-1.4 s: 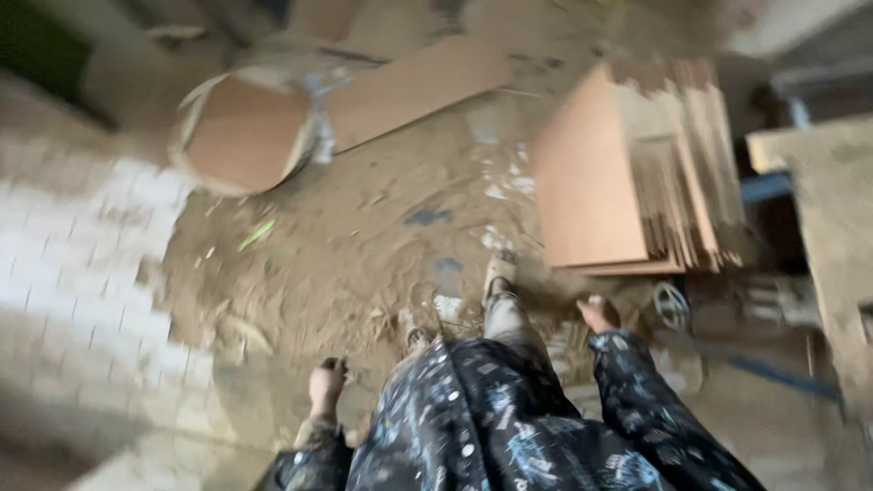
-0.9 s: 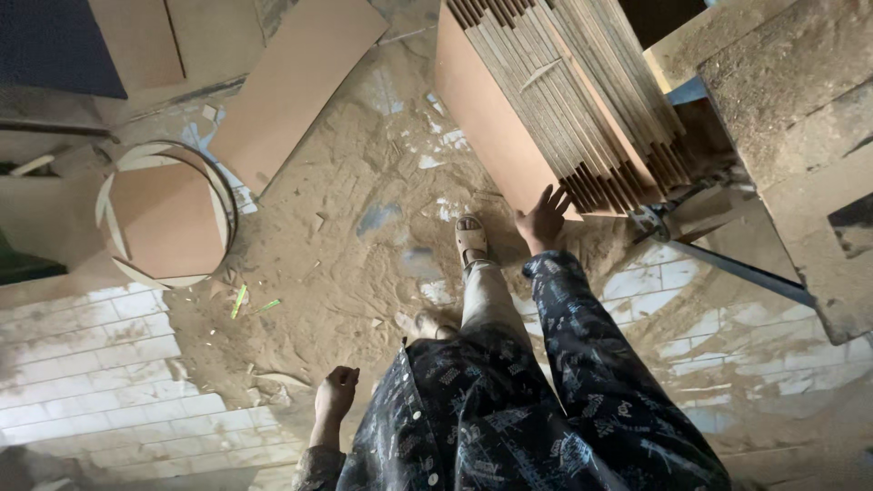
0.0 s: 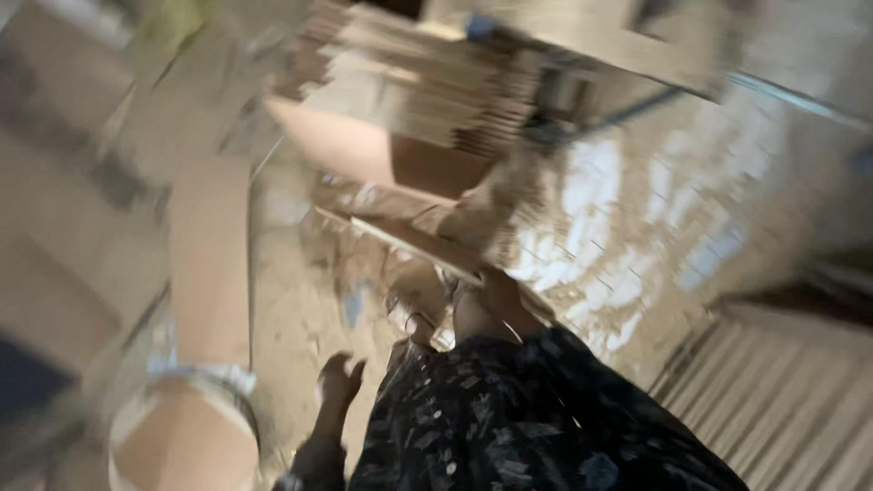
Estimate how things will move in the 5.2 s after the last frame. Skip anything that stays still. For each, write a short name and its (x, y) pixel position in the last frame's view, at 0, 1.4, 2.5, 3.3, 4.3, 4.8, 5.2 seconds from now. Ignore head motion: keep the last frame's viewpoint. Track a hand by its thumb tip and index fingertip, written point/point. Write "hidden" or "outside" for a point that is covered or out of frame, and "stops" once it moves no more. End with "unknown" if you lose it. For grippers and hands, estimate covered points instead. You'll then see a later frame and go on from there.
brown board with pale wooden edge strips: (430, 254) (694, 136) outside (716, 1) outside outside outside
left hand: (375, 353)/(362, 346) (621, 211)/(617, 220) (660, 56)/(657, 77) (656, 58)/(651, 85) (644, 53)/(636, 81) (651, 16)/(637, 45) outside
right hand: (470, 285)/(472, 271) (812, 254)/(793, 250) (840, 59)/(857, 43) (832, 73)/(849, 51) (821, 89)/(829, 83) (837, 60)/(840, 57) outside

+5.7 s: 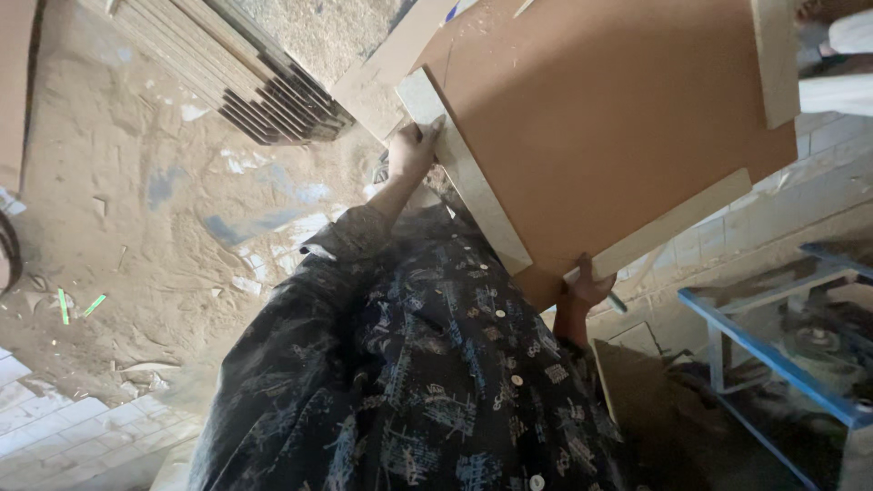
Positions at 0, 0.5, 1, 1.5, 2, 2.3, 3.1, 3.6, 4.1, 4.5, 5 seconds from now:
brown board with pale wooden edge strips: (600, 109) (594, 110) (592, 105) (597, 97) (600, 99) (634, 86) (601, 124) (612, 105) (614, 106) (653, 71) (603, 117)
left hand: (444, 117)/(434, 140) (439, 114)/(430, 136) (437, 92)/(430, 110) (442, 64)/(432, 89) (455, 101)/(440, 116) (490, 39)/(474, 53) (449, 92)/(433, 108) (475, 24)/(459, 47) (458, 95)/(447, 105) (499, 30)/(492, 29) (447, 84)/(451, 80)
right hand: (588, 253)/(608, 249) (577, 258)/(596, 253) (562, 260)/(578, 258) (549, 253)/(562, 256) (531, 253)/(533, 252) (550, 229)/(549, 229) (558, 256)/(560, 248) (535, 246)/(536, 233) (529, 247)/(514, 237) (554, 207)/(546, 200) (565, 253)/(557, 239)

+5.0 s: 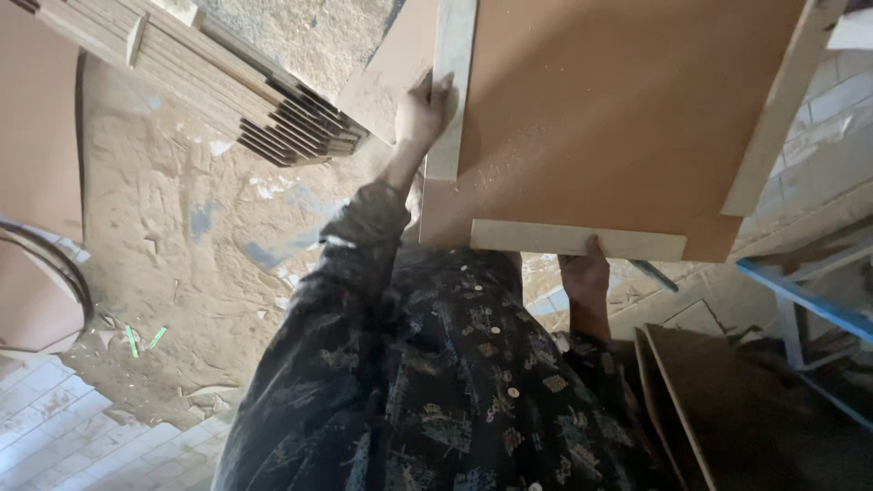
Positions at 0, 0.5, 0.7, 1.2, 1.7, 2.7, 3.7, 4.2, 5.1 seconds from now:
brown board with pale wooden edge strips: (617, 79) (625, 76) (624, 84) (622, 86) (638, 60) (634, 77) (691, 20) (738, 10) (629, 79)
left hand: (450, 74)/(453, 70) (452, 44)/(441, 68) (428, 85)/(422, 97) (426, 63)/(420, 81) (460, 9)/(450, 18) (421, 7)/outside (466, 74)/(457, 103) (504, 43)/(492, 73) (449, 151)/(447, 165)
right hand: (596, 228)/(586, 215) (581, 226)/(571, 214) (569, 227)/(555, 216) (553, 224)/(539, 215) (567, 198)/(550, 187) (546, 225)/(527, 211) (562, 180)/(546, 164) (638, 216)/(621, 188) (663, 244)/(666, 235)

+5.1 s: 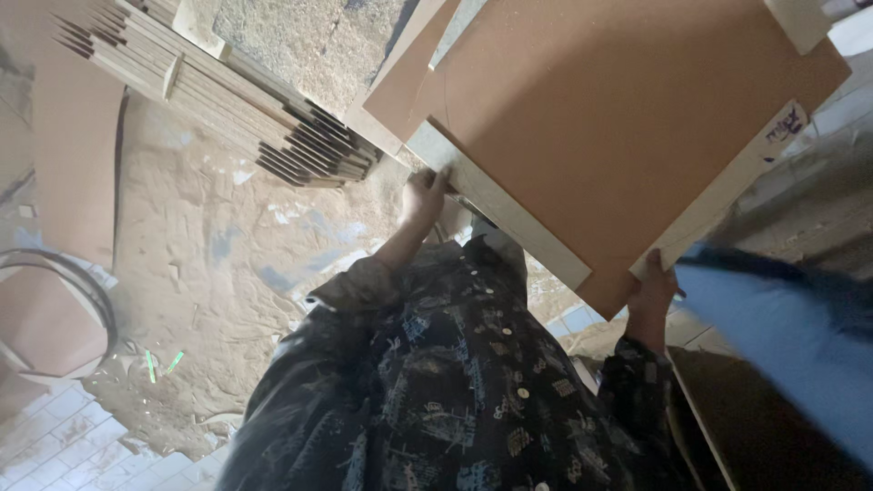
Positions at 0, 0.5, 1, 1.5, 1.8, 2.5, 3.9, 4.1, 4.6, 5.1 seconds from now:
brown board with pale wooden edge strips: (611, 95) (621, 109) (610, 103) (618, 91) (612, 86) (600, 94) (607, 74) (630, 63) (696, 15) (634, 98)
left hand: (448, 167)/(447, 180) (437, 144)/(410, 117) (464, 183)/(454, 188) (473, 160)/(469, 171) (467, 151)/(464, 161) (450, 146)/(447, 160) (464, 112)/(454, 132) (478, 77)/(464, 100) outside/(503, 6) (459, 98)/(452, 107)
right hand: (659, 249)/(663, 241) (660, 265)/(659, 255) (646, 259)/(644, 250) (658, 246)/(658, 240) (645, 246)/(644, 242) (624, 259)/(619, 253) (589, 255)/(578, 248) (596, 240)/(586, 233) (619, 201)/(609, 196) (600, 259)/(603, 247)

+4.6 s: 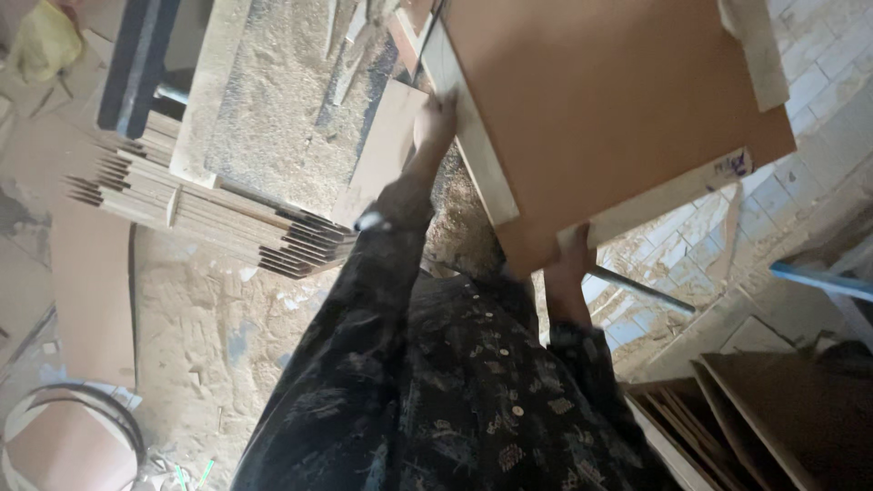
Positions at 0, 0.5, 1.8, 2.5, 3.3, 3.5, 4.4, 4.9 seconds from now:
brown board with pale wooden edge strips: (600, 71) (574, 140) (563, 145) (581, 108) (559, 150) (562, 141) (581, 136) (572, 160)
left hand: (456, 82)/(448, 94) (428, 171)/(425, 178) (421, 167)/(417, 179) (445, 122)/(439, 143) (418, 156)/(414, 174) (422, 135)/(413, 160) (416, 129)/(413, 141) (391, 138)/(389, 155)
right hand: (586, 225)/(579, 222) (587, 278)/(588, 266) (544, 294)/(542, 284) (549, 250)/(545, 244) (561, 288)/(545, 276) (552, 279)/(539, 268) (545, 252)/(530, 244) (506, 276)/(480, 277)

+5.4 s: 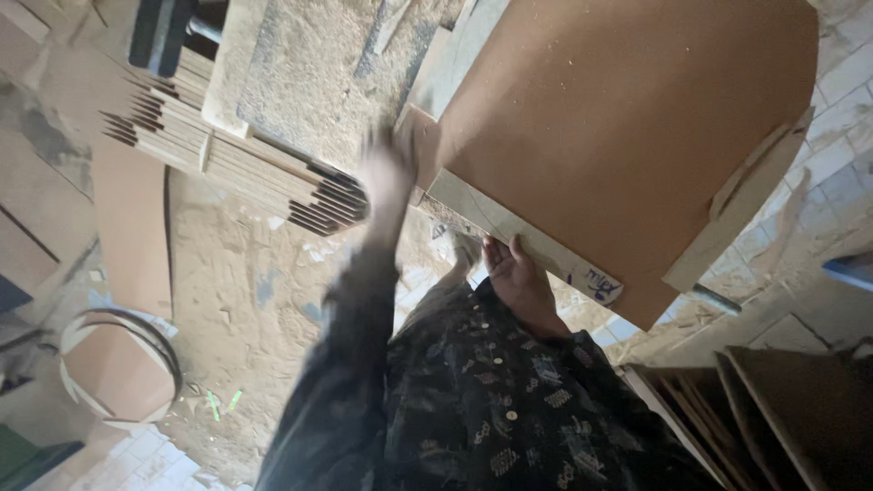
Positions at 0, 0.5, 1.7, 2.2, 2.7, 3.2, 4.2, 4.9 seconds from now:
brown board with pale wooden edge strips: (614, 120) (623, 116) (626, 121) (623, 121) (616, 131) (612, 138) (607, 124) (606, 136)
left hand: (414, 128)/(394, 126) (452, 171)/(446, 188) (455, 176)/(457, 189) (450, 151)/(449, 167) (437, 136)/(440, 153) (436, 140)/(433, 166) (434, 116)/(437, 137) (463, 159)/(458, 176)
right hand: (518, 234)/(502, 229) (511, 223)/(500, 238) (714, 265)/(692, 251) (683, 263)/(677, 258) (660, 279)/(649, 268) (650, 284)/(644, 272) (645, 275)/(635, 262) (631, 285)/(621, 279)

